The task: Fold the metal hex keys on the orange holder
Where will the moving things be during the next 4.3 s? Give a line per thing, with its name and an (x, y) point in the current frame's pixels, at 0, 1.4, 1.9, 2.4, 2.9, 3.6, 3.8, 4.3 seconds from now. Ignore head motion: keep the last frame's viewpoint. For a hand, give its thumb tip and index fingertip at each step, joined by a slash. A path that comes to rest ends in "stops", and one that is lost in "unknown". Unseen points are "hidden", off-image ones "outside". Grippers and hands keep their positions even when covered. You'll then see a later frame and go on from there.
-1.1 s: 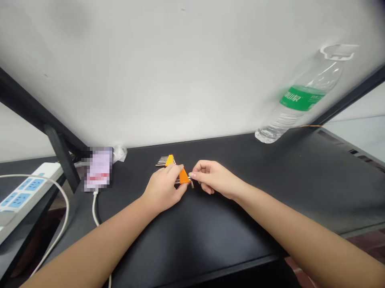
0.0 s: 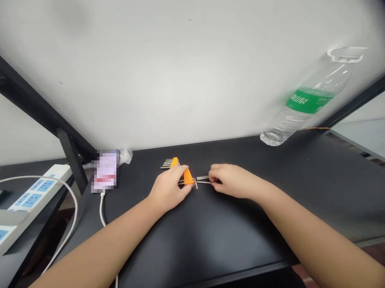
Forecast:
right hand: (217, 183)/(218, 186) (211, 176)/(208, 183) (208, 181)/(209, 188) (198, 177)/(205, 179) (210, 176)/(207, 178) (214, 182)/(212, 184) (212, 182)/(208, 184) (210, 172)/(203, 174)

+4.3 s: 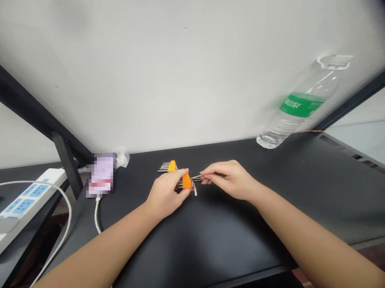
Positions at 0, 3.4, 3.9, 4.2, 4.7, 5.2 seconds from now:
right hand: (207, 176)/(201, 178) (213, 180)/(209, 177) (214, 183)/(214, 185) (210, 185)/(210, 186) (209, 180)/(205, 185) (205, 176)/(202, 178)

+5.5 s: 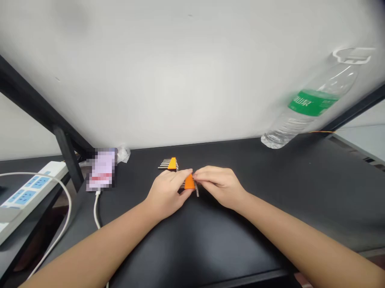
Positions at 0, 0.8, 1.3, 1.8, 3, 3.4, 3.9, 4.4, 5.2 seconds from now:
loose metal hex keys: (196, 178) (195, 179) (196, 178) (202, 177) (202, 183) (202, 184) (199, 184) (202, 187) (201, 177)
right hand: (203, 181)/(194, 183) (206, 186)/(195, 183) (206, 186)/(195, 183) (211, 178)/(211, 180) (212, 184)/(211, 187) (211, 185)/(211, 188) (204, 183)/(200, 187) (207, 183)/(204, 181) (213, 185)/(214, 187)

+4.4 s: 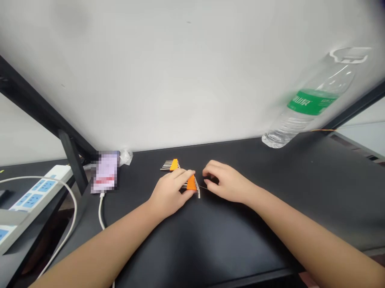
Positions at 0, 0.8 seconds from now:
loose metal hex keys: (204, 187) (203, 178)
right hand: (209, 184)/(206, 181) (215, 185)/(215, 187)

